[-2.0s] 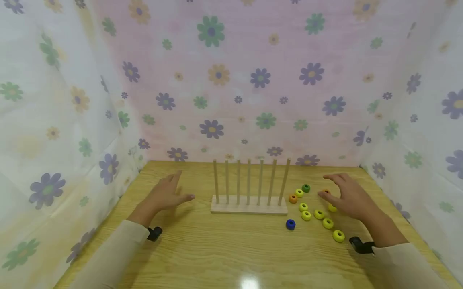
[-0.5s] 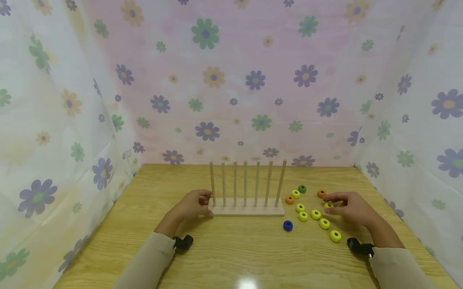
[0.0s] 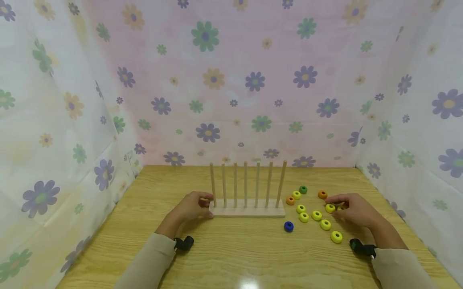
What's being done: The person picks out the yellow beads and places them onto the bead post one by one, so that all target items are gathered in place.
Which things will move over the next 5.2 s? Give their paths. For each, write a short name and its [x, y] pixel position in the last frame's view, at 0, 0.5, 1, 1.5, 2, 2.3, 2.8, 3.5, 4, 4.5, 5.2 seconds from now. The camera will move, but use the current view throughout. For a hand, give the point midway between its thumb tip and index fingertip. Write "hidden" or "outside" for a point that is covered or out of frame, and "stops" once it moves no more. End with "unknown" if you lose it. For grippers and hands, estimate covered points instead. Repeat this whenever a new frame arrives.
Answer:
yellow bead: [330, 208] [329, 208] [324, 203] [321, 197] [314, 187] [311, 182] [302, 177] [297, 172] [290, 170] [280, 168] [267, 163]
right hand: [332, 209] [330, 209] [327, 204] [324, 197] [316, 188] [314, 184] [305, 178] [301, 174] [293, 172] [285, 170] [270, 165]

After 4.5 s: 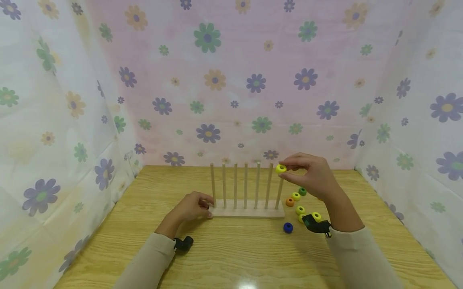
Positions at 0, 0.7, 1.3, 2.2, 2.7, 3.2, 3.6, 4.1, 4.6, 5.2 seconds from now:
yellow bead: [281, 169] [267, 164] [251, 163] [229, 160] [221, 161] [214, 161] [212, 161] stops
right hand: [285, 171] [271, 166] [254, 164] [232, 162] [224, 163] [218, 164] stops

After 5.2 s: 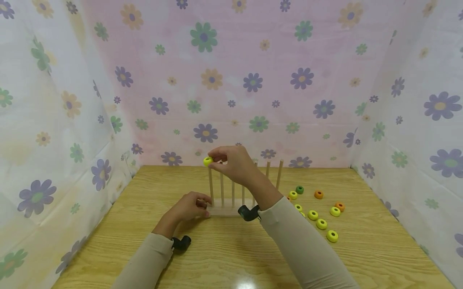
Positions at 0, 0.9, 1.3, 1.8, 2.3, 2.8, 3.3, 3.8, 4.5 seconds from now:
yellow bead: [208, 161] [209, 163] [209, 163] [213, 205] stops
right hand: [212, 162] [212, 163] [213, 164] [213, 164] [213, 163] [221, 162] [237, 166] [247, 174] [272, 174]

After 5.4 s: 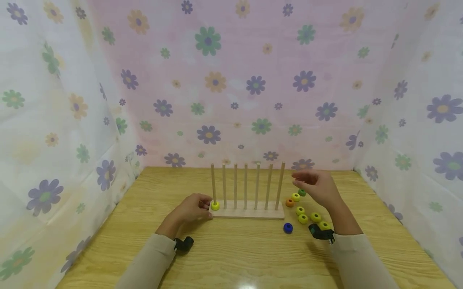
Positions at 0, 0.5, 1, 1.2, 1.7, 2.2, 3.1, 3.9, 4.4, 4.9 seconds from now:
right hand: [298, 179] [300, 188] [302, 192] [303, 194] [302, 196] stops

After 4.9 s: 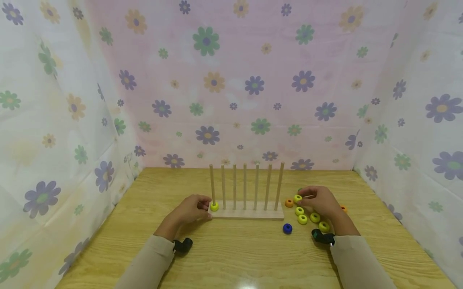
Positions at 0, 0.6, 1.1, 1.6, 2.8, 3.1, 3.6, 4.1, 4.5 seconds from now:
yellow bead: [297, 198] [298, 193] [297, 189] [296, 186] [294, 178] [294, 178] [292, 172] [294, 166] [290, 161]
right hand: [302, 198] [303, 194] [302, 189] [301, 186] [298, 180] [298, 178] [297, 174] [298, 167] [295, 162]

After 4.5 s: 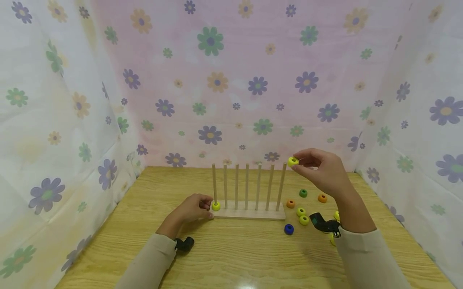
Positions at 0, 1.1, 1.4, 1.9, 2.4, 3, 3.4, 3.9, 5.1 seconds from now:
yellow bead: [293, 161] [273, 159] [267, 159] [256, 159] [246, 160] [234, 161] [229, 161] [219, 163] [213, 162]
right hand: [298, 162] [278, 161] [271, 160] [260, 161] [250, 161] [237, 163] [232, 164] [223, 165] [217, 165]

